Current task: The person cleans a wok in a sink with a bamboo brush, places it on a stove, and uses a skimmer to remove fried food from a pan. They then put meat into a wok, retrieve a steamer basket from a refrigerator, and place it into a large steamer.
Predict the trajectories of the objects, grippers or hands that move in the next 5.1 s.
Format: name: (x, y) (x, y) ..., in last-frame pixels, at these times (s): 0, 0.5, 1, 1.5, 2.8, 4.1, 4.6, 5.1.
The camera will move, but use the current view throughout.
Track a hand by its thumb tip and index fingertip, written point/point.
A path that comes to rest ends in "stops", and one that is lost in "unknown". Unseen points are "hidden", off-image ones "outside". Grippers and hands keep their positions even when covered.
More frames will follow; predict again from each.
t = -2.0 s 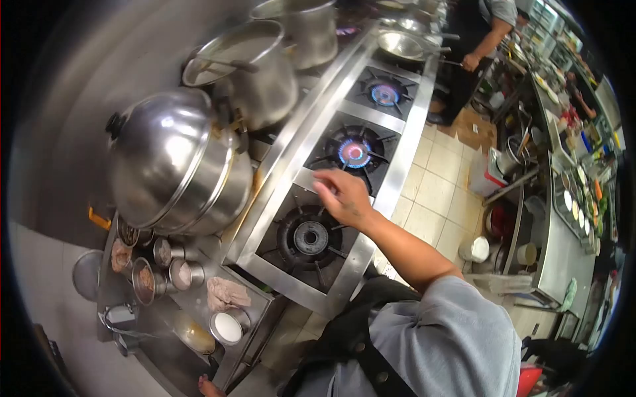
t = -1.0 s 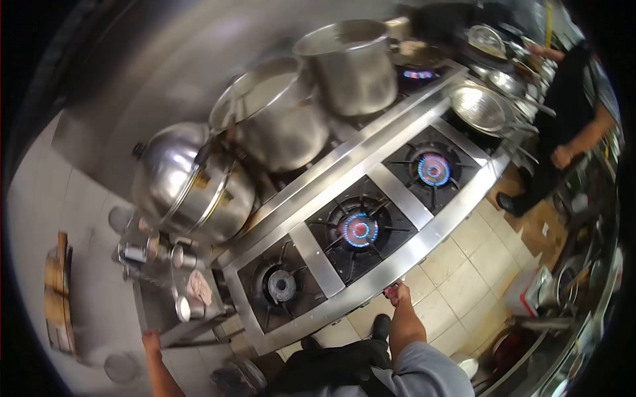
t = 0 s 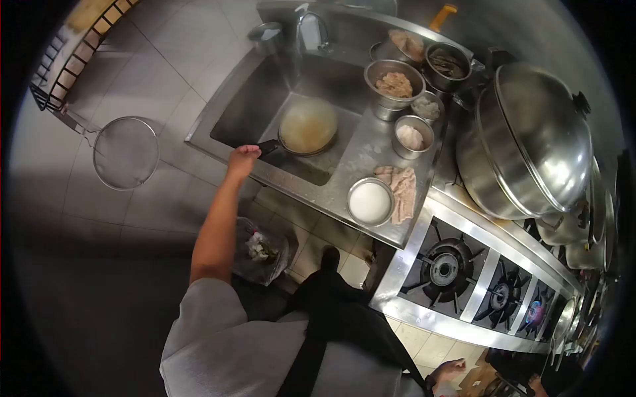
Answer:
steel wok with black handle: (308, 126) (308, 126) (308, 126) (308, 126) (299, 119) (303, 87) (293, 85) (298, 100)
bamboo wok brush: hidden hidden outside outside (319, 80) (281, 79) (272, 87) (309, 82)
left hand: (259, 149)/(259, 147) (203, 23)/(200, 15) outside outside (264, 135)/(259, 135) (262, 112)/(263, 110) (258, 115)/(257, 113) (261, 126)/(261, 125)
right hand: (465, 357)/(464, 360) (484, 270)/(476, 273) (438, 126)/(436, 132) outside (303, 107)/(319, 108) (290, 103)/(298, 87) (289, 106)/(294, 91) (301, 107)/(309, 97)

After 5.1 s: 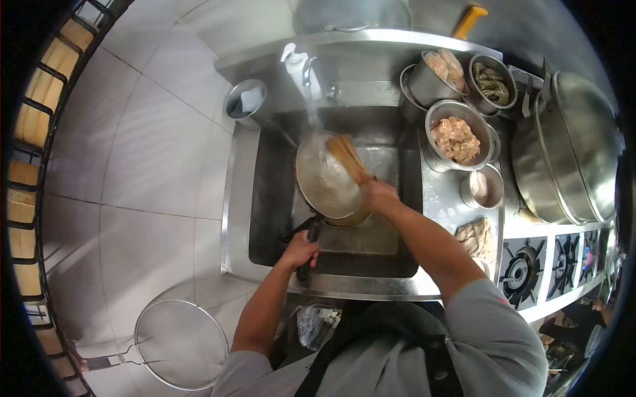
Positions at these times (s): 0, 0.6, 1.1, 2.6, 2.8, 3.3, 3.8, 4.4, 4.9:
steel wok with black handle: (330, 175) (317, 163) (340, 171) (292, 172) (258, 171) (241, 130) (544, 140) (586, 275) (581, 269)
bamboo wok brush: (355, 167) (347, 191) (320, 172) (435, 200) (463, 226) (462, 226) (470, 215) stops
left hand: (319, 242)/(316, 238) (318, 238)/(315, 234) (334, 245)/(331, 240) (288, 254)/(281, 246) (271, 262)/(262, 254) (275, 250)/(257, 243) (477, 315)/(467, 299) (541, 326)/(549, 306) (359, 223)/(350, 206)
right hand: (358, 202)/(355, 178) (352, 207)/(349, 185) (323, 187)/(339, 165) (478, 233)/(472, 204) (496, 251)/(496, 225) (501, 240)/(502, 229) (505, 350)/(514, 323) (554, 311)/(557, 310) (567, 290)/(572, 291)

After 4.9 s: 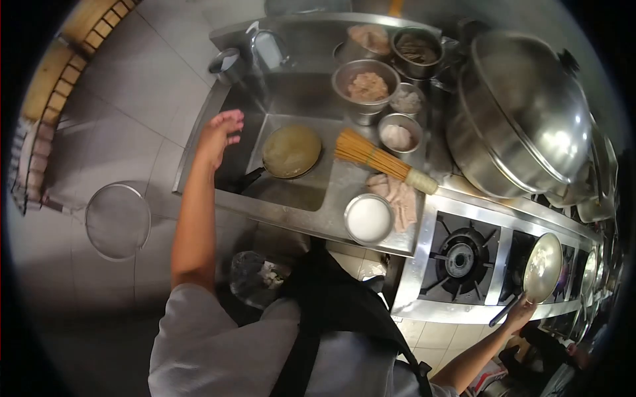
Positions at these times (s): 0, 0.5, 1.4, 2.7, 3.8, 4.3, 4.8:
steel wok with black handle: (291, 151) (291, 151) (288, 152) (289, 156) (287, 156) (280, 141) (256, 122)
bamboo wok brush: (384, 162) (375, 157) (288, 159) (279, 149) (282, 153) (298, 114) (257, 135)
left hand: (236, 111)/(241, 107) (262, 138)/(260, 137) (250, 179)/(245, 180) (252, 187)/(249, 190) (248, 185)/(246, 188) (273, 162)/(265, 164) (233, 165)/(232, 164)
right hand: (521, 288)/(530, 293) (403, 178)/(407, 158) (287, 170)/(291, 166) (279, 162)/(280, 159) (275, 159)/(277, 154) (280, 125)/(282, 128) (258, 164)/(257, 139)

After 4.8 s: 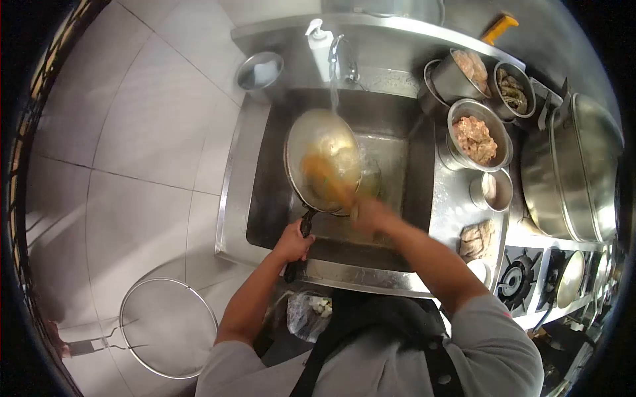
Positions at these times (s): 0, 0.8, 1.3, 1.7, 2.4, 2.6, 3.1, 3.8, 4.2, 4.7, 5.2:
steel wok with black handle: (323, 162) (318, 150) (311, 148) (322, 160) (349, 159) (350, 164) (352, 156) (345, 150) (338, 145) (332, 147) (323, 142)
bamboo wok brush: (335, 185) (346, 183) (334, 194) (356, 166) (332, 169) (341, 160) (335, 158) (341, 171) (355, 158) (357, 155) (363, 151)
left hand: (315, 233)/(310, 229) (313, 219)/(310, 216) (307, 216)/(304, 209) (314, 225)/(314, 218) (338, 228)/(337, 222) (335, 228)/(333, 222) (336, 223)/(334, 216) (330, 217)/(327, 212) (327, 214)/(324, 208) (320, 213)/(320, 206) (310, 212)/(309, 206)
right hand: (354, 232)/(344, 196) (366, 209)/(362, 195) (359, 199)/(344, 176) (365, 202)/(358, 179) (335, 184)/(339, 178) (332, 164)/(338, 159) (329, 162)/(338, 154) (350, 188)/(349, 173) (360, 178)/(367, 173) (364, 188)/(357, 160) (376, 186)/(361, 165)

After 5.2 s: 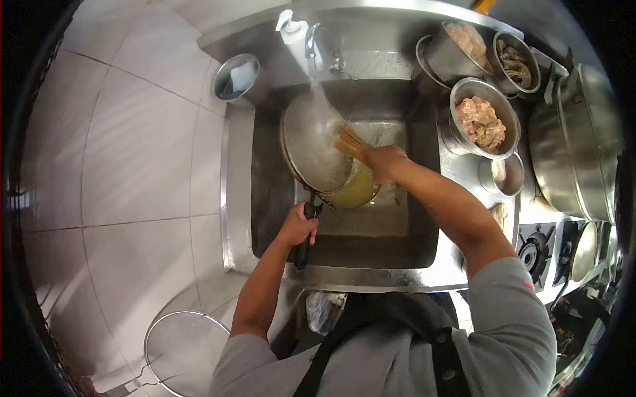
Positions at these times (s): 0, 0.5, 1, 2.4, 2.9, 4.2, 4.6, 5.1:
steel wok with black handle: (316, 143) (314, 148) (332, 157) (312, 166) (253, 183) hidden (535, 345) (550, 295)
bamboo wok brush: (360, 150) (354, 185) (345, 153) (411, 212) (513, 316) (545, 372) (510, 387) (513, 364)
left hand: (313, 220)/(312, 213) (312, 222)/(311, 216) (330, 225)/(329, 220) (318, 236)/(315, 231) (277, 280)/(263, 273) unknown
right hand: (379, 188)/(360, 165) (380, 196)/(354, 177) (363, 181)/(360, 163) (443, 257)/(430, 200) (508, 343)/(515, 300) (536, 378)/(538, 375) (506, 389)/(505, 388) (511, 368)/(510, 367)

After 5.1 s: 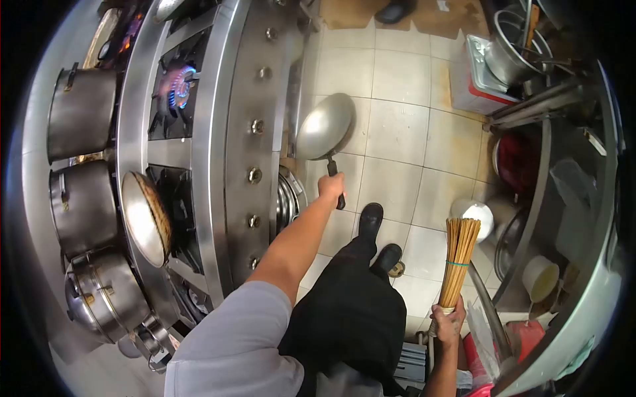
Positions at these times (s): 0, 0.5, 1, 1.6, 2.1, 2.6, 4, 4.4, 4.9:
bamboo wok brush: (455, 273) (442, 235) (415, 266) outside (141, 378) (149, 385) (201, 354) stops
left hand: (341, 174)/(341, 180) (295, 150)/(296, 162) (347, 269)/(340, 253) (194, 369)/(188, 363) (192, 389)/(191, 387) (195, 390)/(197, 388) (219, 376)/(220, 374) (222, 376)/(224, 376) (225, 376)/(227, 376)
right hand: (437, 304)/(447, 293) (433, 265)/(442, 253) (404, 310)/(416, 290) outside (161, 396)/(160, 384) (161, 396)/(156, 387) (208, 364)/(208, 357) (207, 364)/(207, 359) (203, 360)/(205, 355)

